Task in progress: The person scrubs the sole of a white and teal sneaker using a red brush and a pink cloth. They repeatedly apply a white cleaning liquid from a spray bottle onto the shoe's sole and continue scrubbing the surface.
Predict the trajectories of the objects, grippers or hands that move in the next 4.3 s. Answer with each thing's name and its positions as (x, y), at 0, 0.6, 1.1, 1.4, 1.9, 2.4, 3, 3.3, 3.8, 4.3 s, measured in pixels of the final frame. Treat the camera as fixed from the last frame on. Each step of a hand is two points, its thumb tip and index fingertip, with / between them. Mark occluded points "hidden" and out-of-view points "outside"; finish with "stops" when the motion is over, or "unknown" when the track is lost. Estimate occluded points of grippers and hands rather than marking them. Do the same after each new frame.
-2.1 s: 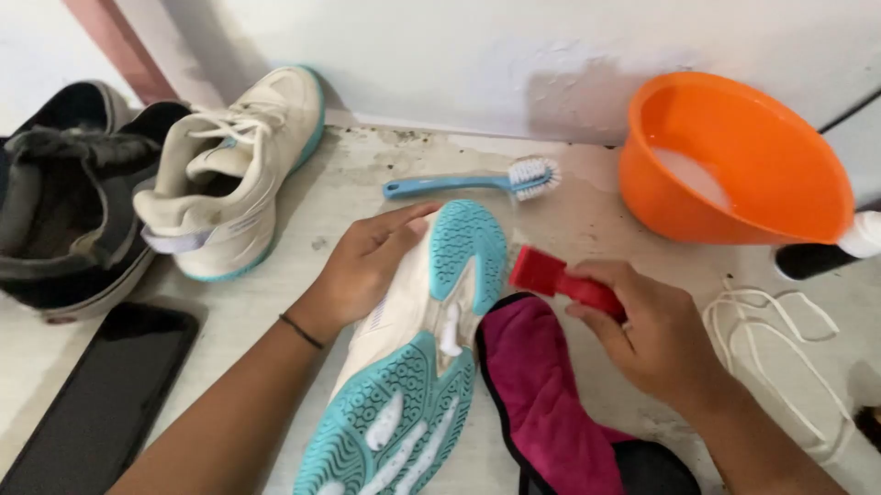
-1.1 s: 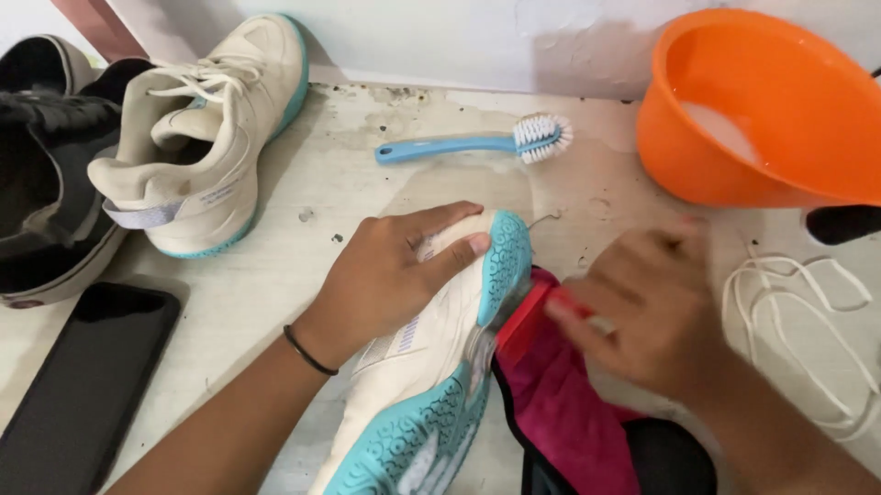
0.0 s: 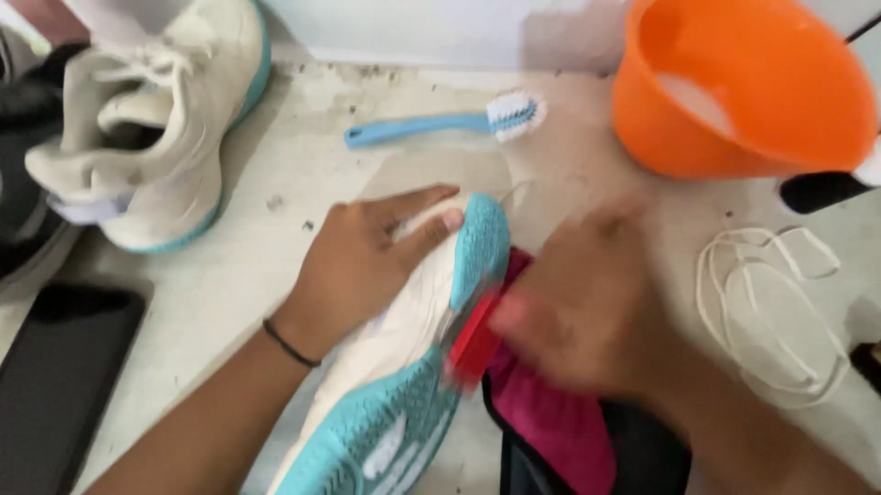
red brush with black grip: (512, 311) (517, 320) (561, 268) (549, 279) (532, 300) (534, 301) (551, 273) (528, 304) (529, 308) (535, 285)
left hand: (457, 216)/(458, 196) (456, 212)/(456, 196) (461, 215)/(460, 196) (459, 213)/(452, 197) (459, 219)/(458, 201) (467, 225)/(465, 201) (454, 214)/(453, 196) (459, 200)/(455, 184) (459, 209)/(455, 197) (453, 207)/(428, 171)
right hand: (506, 305)/(542, 309) (493, 310)/(521, 318) (535, 257)/(559, 259) (528, 273)/(554, 283) (507, 292)/(538, 295) (514, 294)/(544, 302) (532, 263)/(559, 275) (504, 293)/(535, 308) (500, 301)/(530, 305) (509, 275)/(543, 290)

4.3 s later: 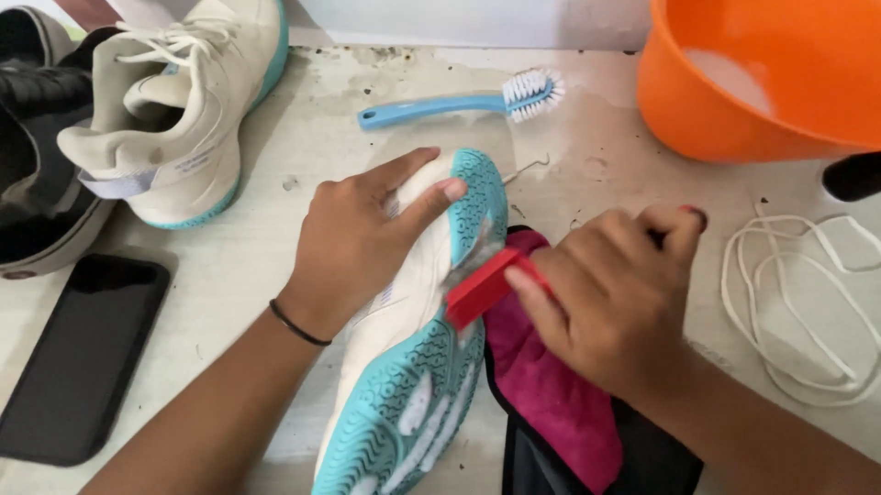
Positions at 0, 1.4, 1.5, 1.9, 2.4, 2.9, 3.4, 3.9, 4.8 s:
white and teal sneaker: (413, 316) (415, 322) (415, 320) (415, 317) (413, 322) (409, 325) (401, 325) (390, 327) (383, 342)
red brush with black grip: (537, 268) (552, 254) (540, 276) (541, 254) (547, 255) (533, 258) (546, 246) (517, 288) (488, 346)
left hand: (456, 189)/(436, 156) (473, 200)/(442, 163) (469, 200)/(440, 158) (471, 191)/(443, 160) (475, 196)/(439, 158) (466, 189)/(440, 155) (471, 192)/(446, 160) (468, 203)/(458, 173) (468, 217)/(464, 183)
right hand: (511, 257)/(545, 273) (525, 242)/(558, 253) (511, 263)/(543, 272) (522, 249)/(554, 258) (519, 247)/(554, 257) (512, 257)/(545, 265) (522, 239)/(561, 247) (486, 279)/(514, 274) (449, 334)/(503, 350)

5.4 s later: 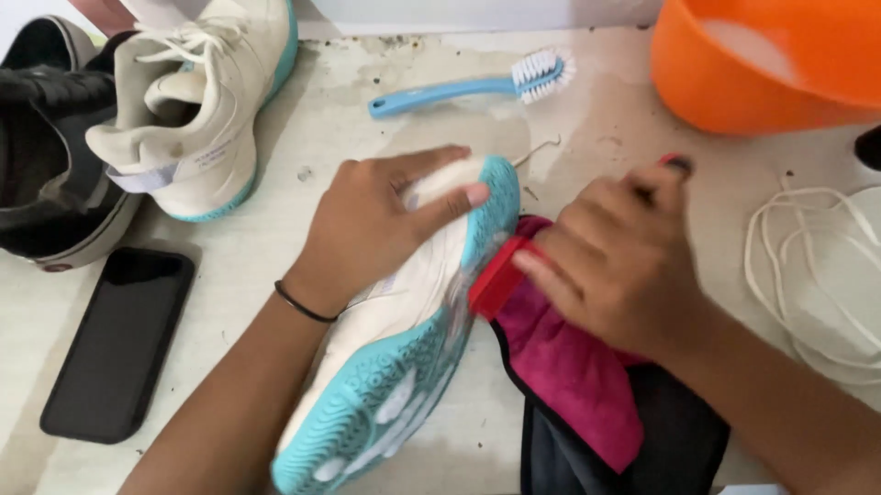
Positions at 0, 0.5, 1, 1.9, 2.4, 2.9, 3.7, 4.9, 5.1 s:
red brush with black grip: (541, 252) (534, 263) (542, 259) (517, 280) (521, 279) (526, 283) (504, 304) (513, 290) (527, 283)
left hand: (483, 195)/(468, 157) (474, 200)/(467, 164) (480, 209)/(472, 171) (474, 194)/(465, 161) (472, 190)/(468, 164) (483, 205)/(477, 168) (472, 195)/(473, 168) (472, 192)/(463, 159) (454, 189)/(458, 161)
right hand: (510, 245)/(548, 248) (504, 255)/(538, 258) (511, 252)/(550, 258) (491, 271)/(529, 278) (490, 263)/(530, 280) (497, 268)/(538, 281) (471, 301)/(502, 298) (490, 281)/(526, 291) (503, 270)/(541, 284)

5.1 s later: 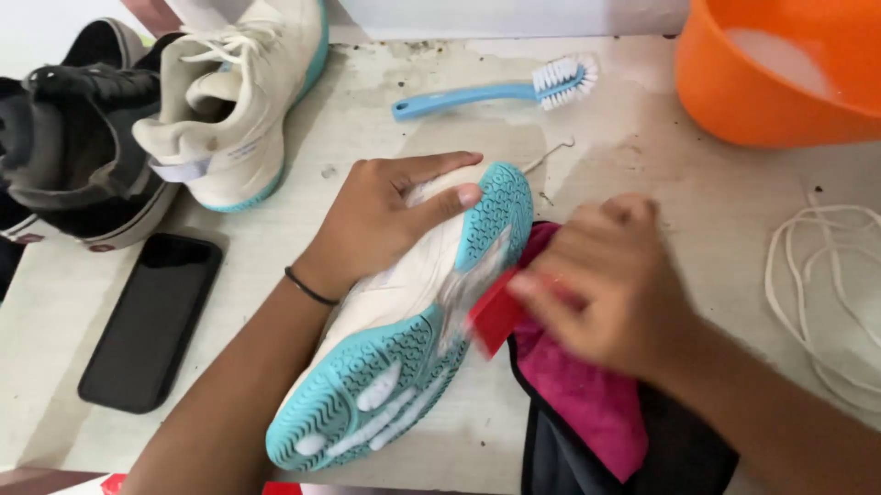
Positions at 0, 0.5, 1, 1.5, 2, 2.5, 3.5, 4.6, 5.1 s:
white and teal sneaker: (403, 313) (381, 293) (398, 269) (399, 269) (401, 267) (402, 268) (401, 266) (380, 262) (403, 271)
red brush with black grip: (541, 286) (561, 247) (543, 239) (540, 241) (528, 251) (528, 255) (542, 241) (607, 194) (530, 271)
left hand: (474, 191)/(480, 164) (412, 153)/(447, 142) (396, 124)/(414, 113) (410, 115)/(417, 102) (416, 122)/(426, 113) (425, 122)/(427, 107) (417, 128)/(426, 115) (363, 103)/(408, 131) (422, 126)/(447, 117)
right hand: (517, 272)/(555, 288) (554, 265)/(568, 232) (527, 248)/(532, 234) (523, 244)/(524, 241) (507, 257)/(515, 255) (511, 261)/(523, 267) (534, 251)/(545, 259) (590, 198)/(593, 187) (513, 271)/(513, 269)

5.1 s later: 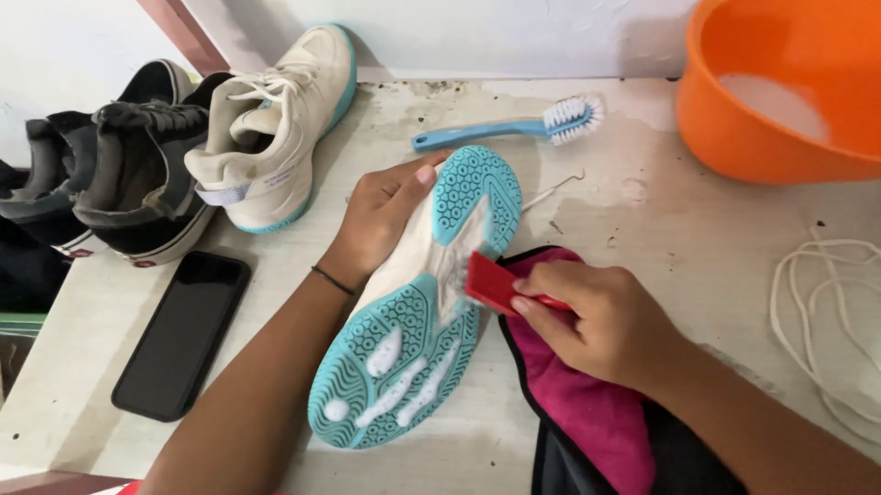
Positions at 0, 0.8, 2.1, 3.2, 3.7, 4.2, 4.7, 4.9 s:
red brush with black grip: (534, 296) (531, 294) (542, 282) (539, 265) (555, 243) (551, 244) (525, 289) (520, 292)
left hand: (436, 163)/(458, 155) (455, 174)/(466, 158) (470, 162)/(470, 144) (464, 173)/(465, 154) (466, 177)/(469, 158) (469, 177)/(470, 159) (444, 164)/(456, 153) (434, 156)/(455, 146)
right hand: (519, 296)/(518, 294) (526, 305)/(528, 305) (529, 284)/(536, 285) (530, 271)/(540, 272) (540, 246)/(551, 242) (544, 250)/(556, 250) (514, 302)/(530, 304) (507, 296)/(516, 298)

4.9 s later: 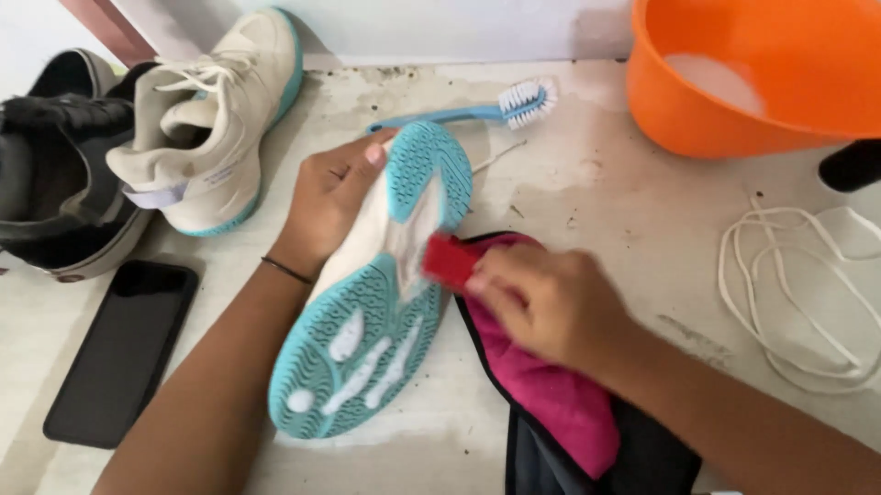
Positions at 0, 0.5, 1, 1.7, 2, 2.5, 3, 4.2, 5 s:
white and teal sneaker: (372, 278) (364, 276) (365, 281) (393, 300) (391, 311) (389, 309) (408, 311) (399, 307) (390, 307)
red brush with black grip: (482, 275) (598, 199) (621, 183) (553, 168) stops
pink and dark gray cloth: (564, 391) (564, 391) (564, 391) (559, 227) (402, 240) (390, 255) (360, 276) (386, 261) (482, 239)
left hand: (388, 139)/(410, 129) (364, 134)/(403, 144) (366, 143)/(400, 133) (399, 159)/(431, 155) (411, 169)/(427, 208) (398, 159)/(440, 167) (414, 163)/(446, 161) (408, 165)/(437, 154) (406, 169)/(443, 154)
right hand: (471, 281)/(481, 282) (574, 193)/(580, 180) (599, 179)/(628, 170) (661, 205)/(656, 179) (462, 243)/(458, 156) (472, 281)/(444, 239) (436, 315)/(402, 274) (466, 297)/(449, 311) (446, 292)/(440, 284)

